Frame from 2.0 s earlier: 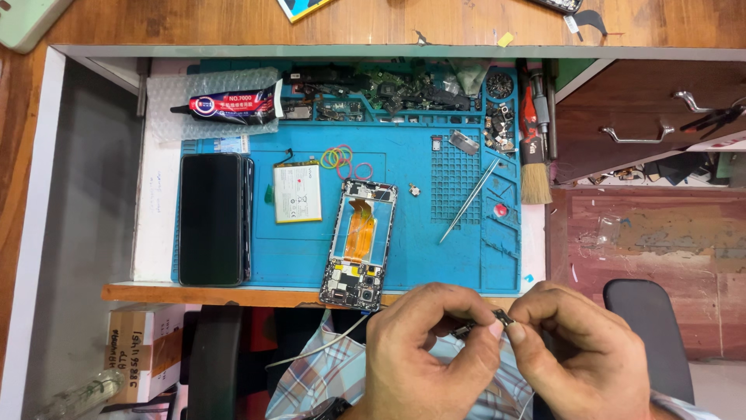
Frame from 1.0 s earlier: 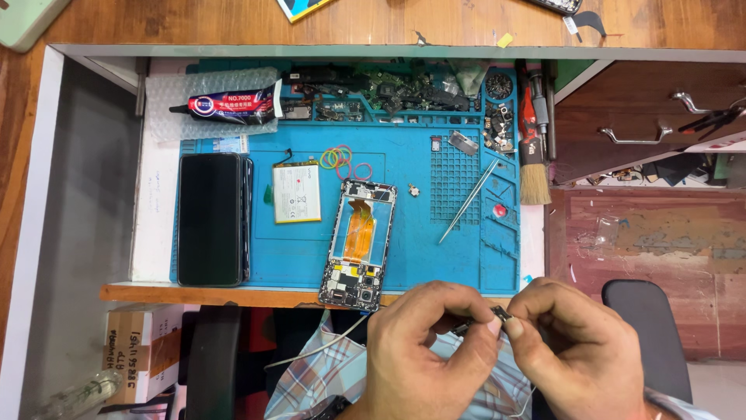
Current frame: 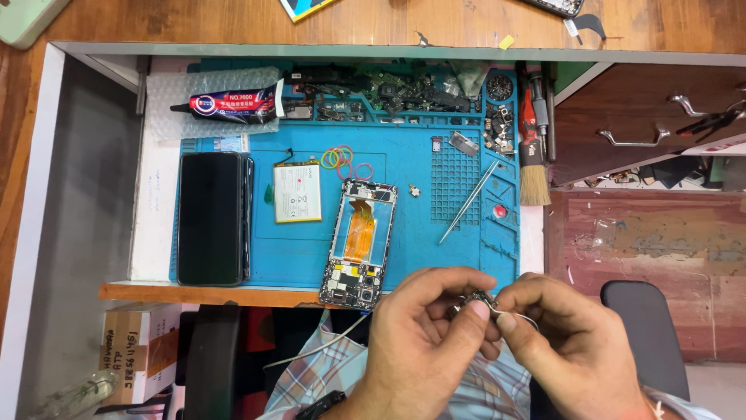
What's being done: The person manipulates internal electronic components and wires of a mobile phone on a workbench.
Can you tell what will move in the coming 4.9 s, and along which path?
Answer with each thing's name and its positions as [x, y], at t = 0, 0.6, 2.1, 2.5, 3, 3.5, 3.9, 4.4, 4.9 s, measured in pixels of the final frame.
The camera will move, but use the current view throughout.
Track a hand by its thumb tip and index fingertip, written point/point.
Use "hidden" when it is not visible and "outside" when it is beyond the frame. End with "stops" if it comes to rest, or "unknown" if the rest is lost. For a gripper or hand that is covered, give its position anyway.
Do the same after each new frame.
small circuit board with thin antenna wires: [478, 302] [472, 308] [472, 320] [469, 314] [433, 294] [434, 290] [414, 325] stops
left hand: [483, 308]/[491, 285] [482, 316]/[486, 290] [485, 337]/[494, 320] [482, 330]/[491, 313] [459, 302]/[459, 286] [426, 322]/[439, 315] [394, 275]/[383, 246] [400, 259]/[408, 252] [392, 226]/[395, 217]
right hand: [509, 322]/[499, 313] [505, 330]/[500, 318] [500, 345]/[507, 334] [504, 337]/[510, 328] [513, 305]/[529, 277] [451, 287]/[434, 284] [435, 306]/[428, 314] [432, 316]/[431, 322] [433, 307]/[420, 314]

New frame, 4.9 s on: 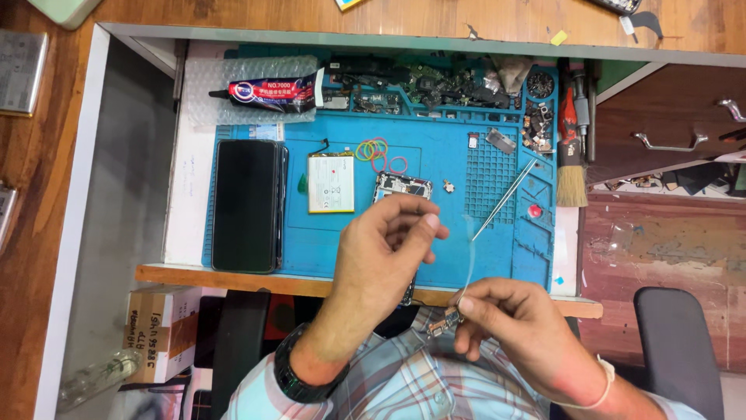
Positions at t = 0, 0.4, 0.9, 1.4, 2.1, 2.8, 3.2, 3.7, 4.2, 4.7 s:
small circuit board with thin antenna wires: [446, 322] [469, 269] [464, 255] [477, 252] [483, 248] [485, 257] [497, 253] [495, 249] [480, 262] [494, 254]
left hand: [435, 219]/[437, 211] [330, 218]/[328, 215] [369, 218]/[357, 203] [380, 215]/[369, 199] [413, 269]/[402, 260] [426, 302]/[433, 281] [426, 299]/[422, 275] [414, 280]/[417, 256] [418, 265]/[423, 247] [396, 256]/[408, 244]
right hand: [467, 303]/[452, 309] [495, 263]/[486, 256] [485, 257]/[477, 243] [495, 243]/[488, 232] [497, 261]/[490, 228] [508, 261]/[490, 249] [517, 247]/[502, 245] [518, 242]/[501, 240] [500, 255]/[483, 254] [512, 247]/[499, 244]

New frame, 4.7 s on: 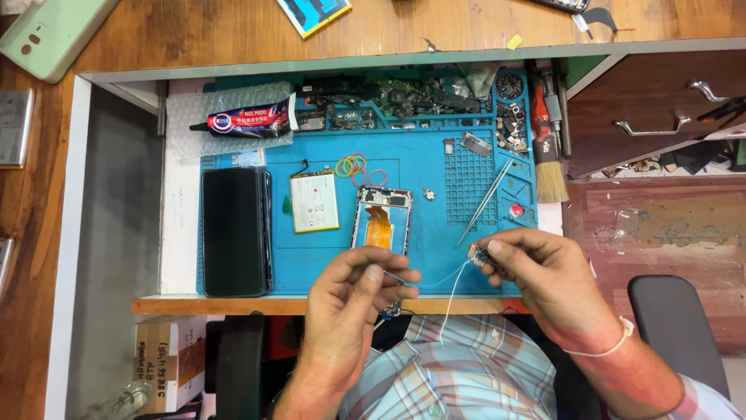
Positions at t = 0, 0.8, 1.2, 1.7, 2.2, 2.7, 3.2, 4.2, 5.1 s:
small circuit board with thin antenna wires: [480, 257] [479, 257] [474, 268] [468, 272] [463, 268] [462, 269] [460, 275] [459, 274] [465, 277]
left hand: [378, 268]/[390, 256] [363, 255]/[371, 246] [460, 270]/[457, 247] [459, 264]/[459, 255] [440, 266]/[438, 261] [425, 273]/[425, 259] [445, 287]/[436, 282] [461, 288]/[448, 287] [458, 285]/[451, 277]
right hand: [496, 248]/[484, 246] [495, 250]/[484, 248] [487, 263]/[475, 258] [484, 270]/[468, 261] [483, 269]/[471, 257] [481, 269]/[470, 254] [484, 279]/[471, 267] [473, 288]/[465, 283] [482, 285]/[470, 257]

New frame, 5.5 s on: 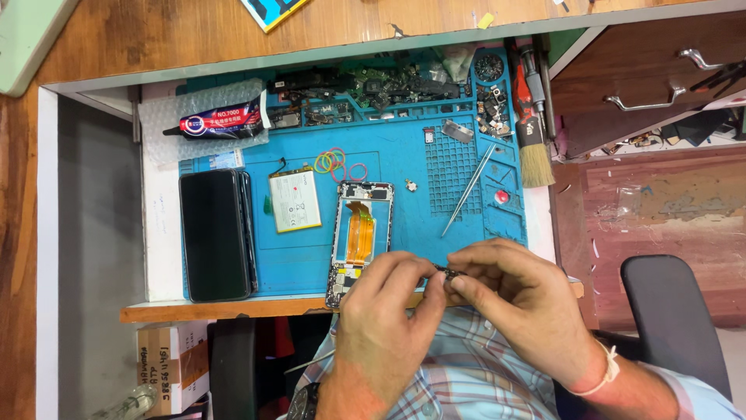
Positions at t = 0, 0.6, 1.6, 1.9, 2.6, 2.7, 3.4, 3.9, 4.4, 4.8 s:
small circuit board with thin antenna wires: [449, 274] [455, 284] [457, 288] [459, 290] [461, 294] [462, 295] [464, 296] [463, 298] [456, 292] [456, 293]
left hand: [439, 281]/[427, 271] [443, 289]/[431, 279] [446, 290]/[430, 282] [447, 291]/[433, 283] [447, 294]/[431, 289] [448, 295]/[432, 290] [451, 296]/[437, 290] [446, 299]/[433, 291] [429, 288]/[428, 275] [436, 296]/[442, 284]
right hand: [461, 285]/[453, 263] [467, 294]/[463, 272] [472, 308]/[475, 298] [474, 310]/[478, 301] [480, 314]/[483, 311] [480, 316]/[483, 310] [482, 317]/[490, 314] [482, 319]/[490, 316] [481, 299]/[483, 287] [481, 299]/[478, 284]

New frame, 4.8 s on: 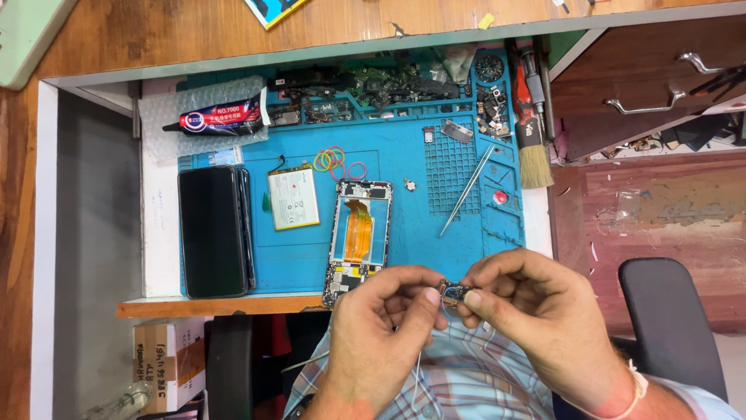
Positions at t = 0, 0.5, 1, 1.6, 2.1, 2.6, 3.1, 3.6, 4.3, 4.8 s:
left hand: [434, 296]/[440, 284] [447, 298]/[447, 287] [450, 297]/[456, 290] [456, 303]/[451, 290] [457, 308]/[454, 289] [458, 311]/[458, 283] [454, 312]/[456, 281] [454, 309]/[454, 287] [453, 308]/[453, 290] [451, 304]/[449, 292]
right hand: [479, 299]/[477, 284] [471, 294]/[460, 289] [470, 292]/[465, 298] [472, 299]/[471, 296] [470, 298]/[476, 295] [475, 294]/[478, 293] [474, 293]/[479, 294] [475, 295]/[481, 296] [473, 294]/[481, 294] [471, 295]/[479, 290]

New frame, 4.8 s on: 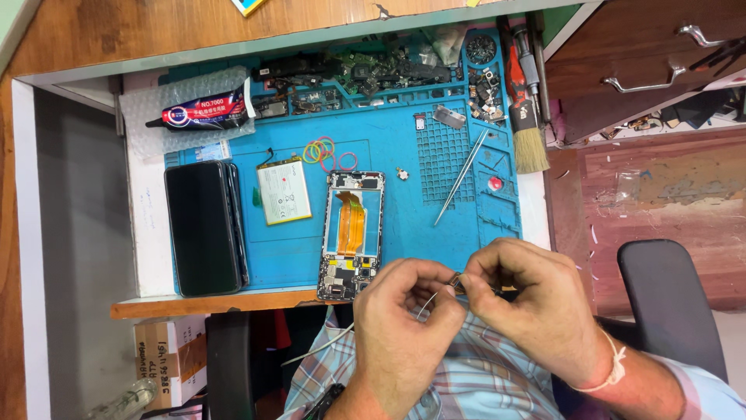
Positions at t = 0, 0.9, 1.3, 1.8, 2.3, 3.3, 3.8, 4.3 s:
small circuit board with thin antenna wires: [457, 281] [455, 277] [457, 278] [453, 276] [454, 280] [435, 263] [422, 247] [442, 212]
left hand: [448, 291]/[447, 279] [446, 287]/[445, 272] [440, 282]/[440, 269] [439, 280]/[440, 272] [442, 285]/[435, 277] [415, 272]/[415, 265] [395, 262]/[396, 250] [294, 243]/[298, 247]
right hand: [469, 281]/[476, 276] [470, 272]/[463, 279] [472, 268]/[458, 276] [470, 268]/[459, 275] [468, 273]/[459, 279] [454, 277]/[452, 249] [443, 257]/[439, 234] [453, 224]/[451, 197]

